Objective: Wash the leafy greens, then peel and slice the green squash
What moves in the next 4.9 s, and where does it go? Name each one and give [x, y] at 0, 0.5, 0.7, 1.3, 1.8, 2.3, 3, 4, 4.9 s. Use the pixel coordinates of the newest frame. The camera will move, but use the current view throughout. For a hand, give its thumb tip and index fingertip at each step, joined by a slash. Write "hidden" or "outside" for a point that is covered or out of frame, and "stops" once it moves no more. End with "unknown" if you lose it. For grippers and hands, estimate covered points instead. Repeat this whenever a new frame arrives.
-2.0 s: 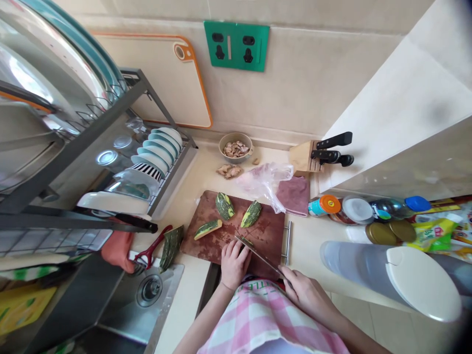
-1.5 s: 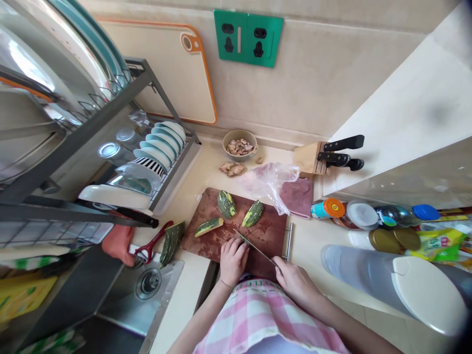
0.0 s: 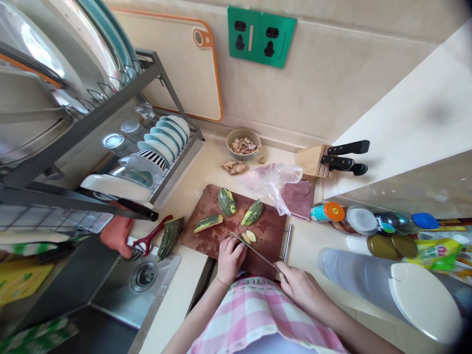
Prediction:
left hand: [244, 247]/[245, 245] [243, 249]/[245, 246] [243, 249]/[245, 246] [240, 254]/[243, 248] [241, 250]/[244, 244] [240, 250]/[243, 244] [240, 250]/[241, 246] [236, 253]/[236, 246] [236, 253]/[236, 247]

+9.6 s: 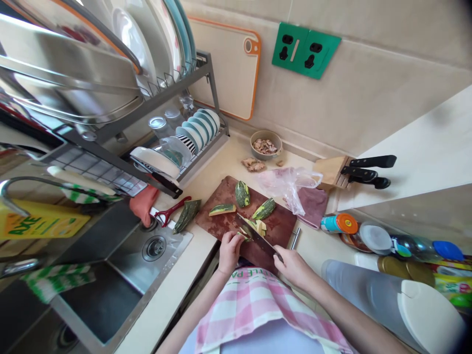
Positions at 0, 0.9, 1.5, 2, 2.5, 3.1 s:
black-handled steel cleaver: [263, 241] [258, 246] [260, 247] [258, 247] [281, 250] [281, 253]
left hand: [240, 239]/[243, 238] [240, 238]/[244, 238] [239, 240]/[243, 239] [240, 239]/[244, 240] [259, 245]/[263, 236] [248, 229]/[251, 221]
right hand: [275, 256]/[272, 260] [277, 263]/[273, 265] [275, 262]/[272, 265] [274, 262]/[271, 265] [300, 269]/[287, 253] [304, 284]/[298, 268]

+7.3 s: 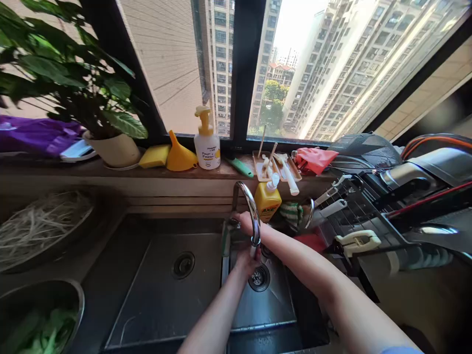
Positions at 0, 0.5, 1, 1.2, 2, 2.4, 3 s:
left hand: [256, 240]/[254, 241] [257, 284]/[255, 283] [306, 319]/[301, 313] outside outside outside outside

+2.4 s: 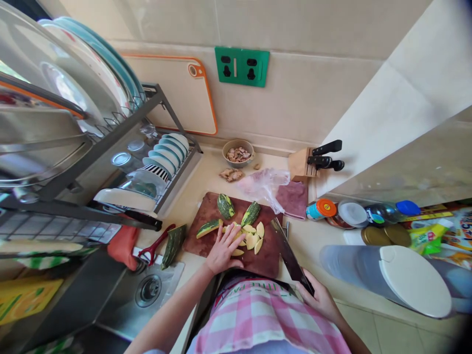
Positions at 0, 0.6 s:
left hand: [243, 263]/[245, 234] [229, 234]/[228, 218]
right hand: [296, 281]/[293, 266] [296, 272]/[292, 257]

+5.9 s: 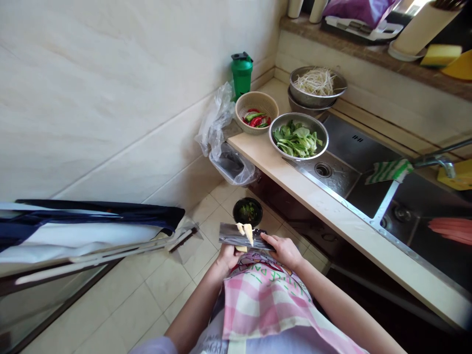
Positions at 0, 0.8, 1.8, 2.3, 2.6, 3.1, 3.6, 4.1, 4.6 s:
black-handled steel cleaver: [246, 238] [259, 226] [261, 230] [310, 245] outside outside outside outside outside
long green squash wedge: hidden [248, 217] [255, 205] [313, 238] [374, 272] outside outside outside outside
right hand: [272, 251]/[262, 234] [269, 233]/[266, 230] [275, 236]/[272, 236] [322, 282]/[318, 270] outside outside outside outside outside

